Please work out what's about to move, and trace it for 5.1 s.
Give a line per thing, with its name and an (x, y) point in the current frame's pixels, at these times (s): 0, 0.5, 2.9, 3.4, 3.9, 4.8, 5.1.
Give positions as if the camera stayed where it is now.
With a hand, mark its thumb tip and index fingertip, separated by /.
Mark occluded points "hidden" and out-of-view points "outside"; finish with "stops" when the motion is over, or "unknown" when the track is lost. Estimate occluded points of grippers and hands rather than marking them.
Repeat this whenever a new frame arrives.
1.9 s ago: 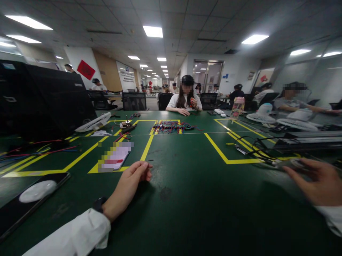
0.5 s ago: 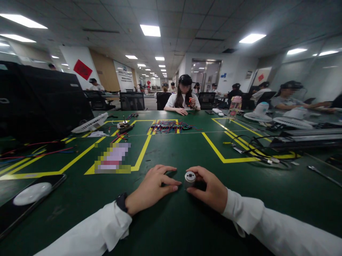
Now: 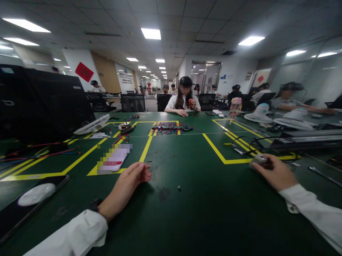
small silver cylindrical motor: (258, 161) (304, 171) (304, 171) (302, 171) (300, 169) (188, 182) (189, 183)
tiny metal gear: (179, 188) (179, 188) hidden hidden hidden (189, 177) (183, 181)
left hand: (146, 164)/(150, 167) (147, 164)/(149, 168) (147, 165)/(150, 170) (147, 165)/(150, 170) (147, 165)/(150, 170) (173, 176)/(178, 171) (181, 170)/(184, 172)
right hand: (253, 163)/(259, 157) (262, 173)/(267, 160) unknown

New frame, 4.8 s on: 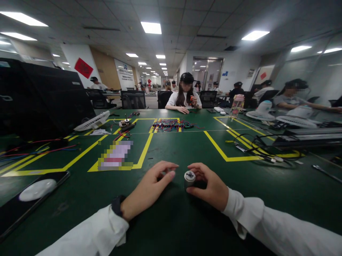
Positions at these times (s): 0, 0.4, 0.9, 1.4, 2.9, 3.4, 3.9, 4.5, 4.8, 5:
small silver cylindrical motor: (189, 179) (190, 180) (215, 166) hidden (303, 169) (303, 169) (303, 169) (303, 169) (302, 169) (296, 158)
tiny metal gear: (190, 174) (185, 178) (178, 184) stops
left hand: (174, 173)/(178, 168) (182, 167)/(185, 169) (168, 171)/(173, 165) (138, 160)/(142, 163) (141, 161)/(144, 165) (142, 162)/(144, 166) (141, 162)/(144, 165) (135, 164)/(139, 167) (132, 164)/(136, 169) (135, 163)/(138, 168)
right hand: (188, 191)/(187, 169) (189, 190)/(187, 174) (213, 171)/(215, 160) unknown

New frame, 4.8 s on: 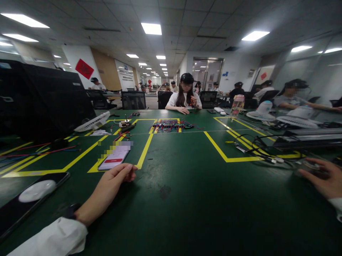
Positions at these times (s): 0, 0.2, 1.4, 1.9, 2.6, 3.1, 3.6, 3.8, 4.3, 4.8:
small silver cylindrical motor: (304, 169) (297, 158) (192, 180) (220, 164) (296, 170) stops
left hand: (132, 165)/(136, 169) (135, 164)/(138, 169) (185, 169)/(188, 170) (168, 170)/(172, 167) (132, 164)/(134, 166) stops
right hand: (298, 172)/(308, 162) (289, 163)/(301, 153) (191, 191)/(189, 175) (217, 168)/(220, 158) (237, 175)/(236, 165) (221, 163)/(219, 160) (304, 161)/(310, 161) (303, 163)/(310, 163) (299, 164)/(307, 164) (292, 172)/(302, 163)

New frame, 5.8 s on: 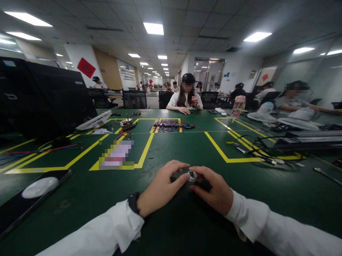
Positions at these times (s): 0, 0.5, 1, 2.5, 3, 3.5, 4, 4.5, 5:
small silver cylindrical motor: (192, 178) (192, 179) (255, 161) (289, 171) (289, 171) (289, 171) (290, 169) (211, 172) (194, 180)
tiny metal gear: (192, 174) (186, 180) (182, 185) hidden hidden hidden hidden (214, 166) (201, 172)
left hand: (187, 175)/(191, 169) (185, 181)/(187, 179) (143, 165)/(148, 162) (124, 165)/(128, 166) (124, 165)/(127, 167) (124, 165)/(128, 167) (125, 165)/(128, 167) (128, 165)/(131, 168) (194, 176)/(198, 175)
right hand: (193, 186)/(190, 170) (195, 187)/(193, 167) (253, 164)/(257, 154) (294, 164)/(298, 163) (295, 162)/(300, 164) unknown

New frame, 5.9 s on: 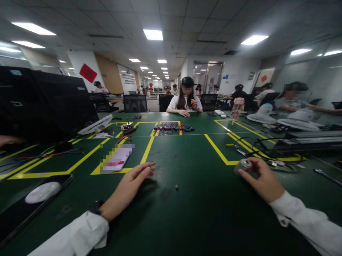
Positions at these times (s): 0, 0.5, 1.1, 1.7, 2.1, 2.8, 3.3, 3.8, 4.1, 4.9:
small silver cylindrical motor: (243, 167) (292, 172) (292, 172) (292, 172) (292, 172) (292, 172) (269, 167) (194, 182) (188, 183) (228, 165)
tiny metal gear: (177, 187) (177, 187) hidden hidden hidden hidden hidden (194, 177) (189, 178) (179, 189)
left hand: (150, 168)/(154, 163) (132, 167)/(135, 168) (131, 169)/(134, 171) (133, 169)/(135, 170) (132, 169)/(134, 170) (131, 169)/(132, 170) (130, 168)/(131, 174) (134, 169)/(135, 174) (177, 179)/(180, 173) (163, 176)/(168, 168)
right hand: (241, 170)/(247, 161) (253, 173)/(257, 162) (226, 167)/(223, 165) (294, 165)/(303, 166) (293, 167)/(304, 166) (291, 167)/(300, 163) (271, 173)/(276, 160) (195, 189)/(192, 175) (188, 193)/(190, 167) (227, 168)/(231, 158)

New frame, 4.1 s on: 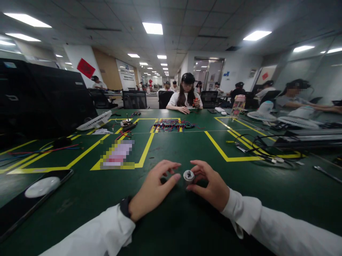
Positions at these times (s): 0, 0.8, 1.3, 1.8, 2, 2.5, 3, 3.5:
small silver cylindrical motor: (189, 178) (228, 161) (293, 169) stops
tiny metal gear: (189, 174) (179, 185) (179, 185) hidden hidden hidden hidden hidden
left hand: (177, 174)/(180, 169) (163, 172)/(168, 164) (123, 164)/(127, 165) stops
right hand: (188, 188)/(190, 163) (227, 164)/(231, 155) (271, 165)/(282, 158) (184, 179)/(183, 179) (233, 159)/(233, 158) (298, 165)/(305, 161) (294, 166)/(304, 164) (295, 161)/(304, 162)

